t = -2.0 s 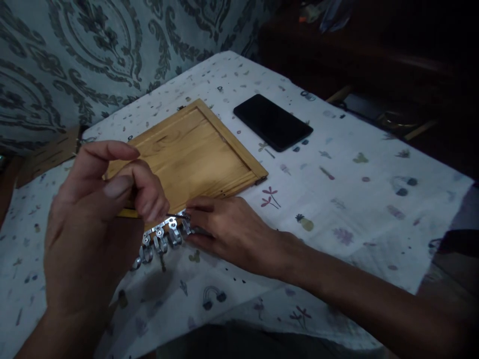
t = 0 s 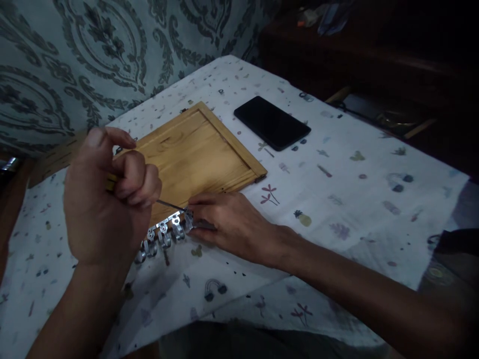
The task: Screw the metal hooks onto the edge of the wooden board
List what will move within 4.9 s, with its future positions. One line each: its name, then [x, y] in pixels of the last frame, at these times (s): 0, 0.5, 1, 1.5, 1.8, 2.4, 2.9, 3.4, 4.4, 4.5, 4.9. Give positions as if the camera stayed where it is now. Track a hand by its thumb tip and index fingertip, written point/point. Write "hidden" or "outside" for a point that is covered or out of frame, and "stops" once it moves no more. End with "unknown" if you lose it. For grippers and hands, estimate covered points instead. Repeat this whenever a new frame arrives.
yellow-handled screwdriver: [131, 189] [135, 200] [137, 202] [150, 202] [155, 195] [154, 204] [144, 186] [150, 180] [126, 191] [127, 192] [135, 190]
left hand: [113, 132]/[139, 154] [88, 122]/[134, 167] [113, 133]/[140, 170] [153, 147]/[156, 173] [166, 145]/[164, 166] [144, 144]/[163, 183] [152, 149]/[156, 163] [171, 152]/[167, 162] [143, 149]/[138, 167] [143, 151]/[137, 168] [145, 157]/[148, 167]

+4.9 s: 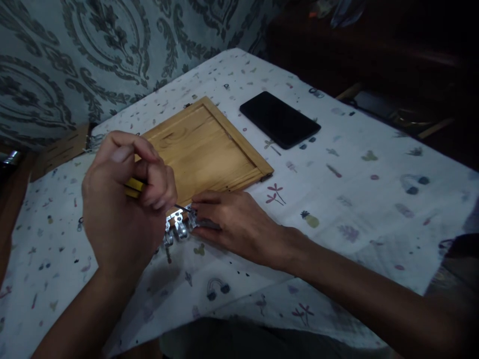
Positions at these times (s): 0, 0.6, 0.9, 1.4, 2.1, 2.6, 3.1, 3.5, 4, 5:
yellow-handled screwdriver: [138, 186] [145, 200] [139, 194] [155, 197] [155, 198] [156, 195] [153, 195] [158, 189] [133, 192] [141, 194]
left hand: [148, 152]/[152, 163] [151, 158]/[163, 173] [153, 156]/[164, 164] [161, 159]/[175, 153] [141, 148]/[160, 149] [139, 137]/[168, 148] [162, 138]/[181, 160] [181, 137]/[191, 152] [129, 141]/[144, 150] [139, 150]/[148, 157]

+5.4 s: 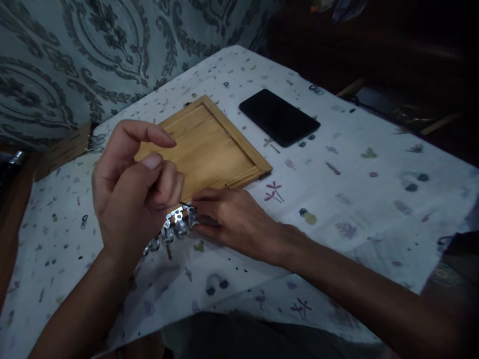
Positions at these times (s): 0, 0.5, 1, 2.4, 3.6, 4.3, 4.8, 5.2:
yellow-handled screwdriver: [159, 190] [151, 183] [133, 199] [157, 208] [124, 190] [149, 200] [155, 203] [157, 203]
left hand: [168, 161]/[172, 151] [154, 154]/[155, 145] [134, 167]/[134, 157] [150, 173]/[157, 166] [111, 144]/[99, 140] [144, 170]/[141, 156] [154, 173]/[150, 163] [155, 172]/[154, 164]

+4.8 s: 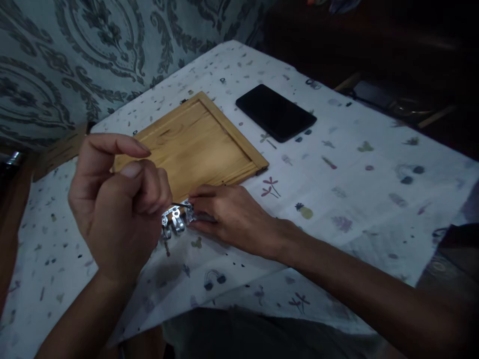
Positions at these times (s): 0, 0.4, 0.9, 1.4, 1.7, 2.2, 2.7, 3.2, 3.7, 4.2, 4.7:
yellow-handled screwdriver: [148, 198] [151, 198] [154, 200] [156, 196] [155, 196] [116, 193] [140, 196] [142, 197] [154, 200] [157, 188] [154, 186]
left hand: [147, 169]/[141, 158] [149, 168]/[145, 159] [162, 167]/[154, 165] [167, 169]/[169, 161] [171, 174]/[167, 164] [106, 161]/[81, 155] [141, 171]/[138, 160] [154, 163]/[145, 165] [135, 148]/[162, 168] [160, 143]/[168, 152] [159, 133]/[175, 155]

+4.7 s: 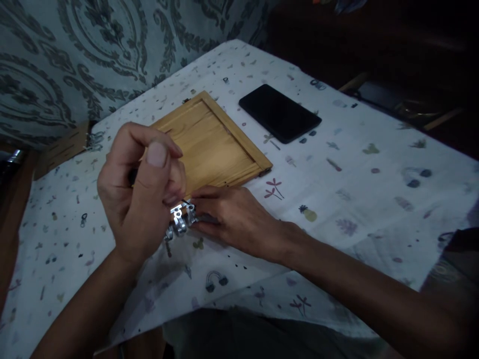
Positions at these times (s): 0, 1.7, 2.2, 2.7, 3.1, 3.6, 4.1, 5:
yellow-handled screwdriver: [159, 187] hidden [122, 205] [91, 206] [118, 208] [132, 204] outside outside
right hand: [190, 224]/[189, 216] [192, 223]/[192, 214] [191, 225]/[192, 215] [198, 208]/[196, 207] [200, 209]/[194, 207] [205, 209]/[197, 209] [197, 208]/[190, 201] [197, 208]/[188, 198]

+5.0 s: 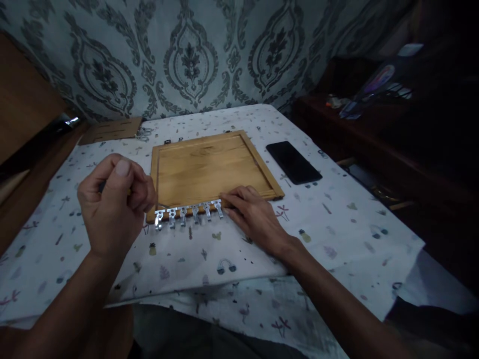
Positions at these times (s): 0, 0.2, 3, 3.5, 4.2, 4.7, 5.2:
yellow-handled screwdriver: [131, 195] [145, 195] [223, 195] [269, 190] [266, 227] [261, 218] [255, 216]
single metal hook: hidden hidden hidden [223, 181] [240, 213] [235, 206] [232, 205]
left hand: [136, 157]/[143, 182] [164, 163]/[169, 193] [142, 134]/[139, 128] [214, 186]/[207, 183] [238, 197]/[232, 198] [213, 193]/[218, 199] [216, 196]/[225, 202]
right hand: [226, 207]/[219, 198] [221, 209]/[212, 197] [210, 184]/[209, 182] [235, 190]/[234, 171] [241, 221]/[243, 230] [233, 209]/[240, 219] [230, 208]/[236, 218]

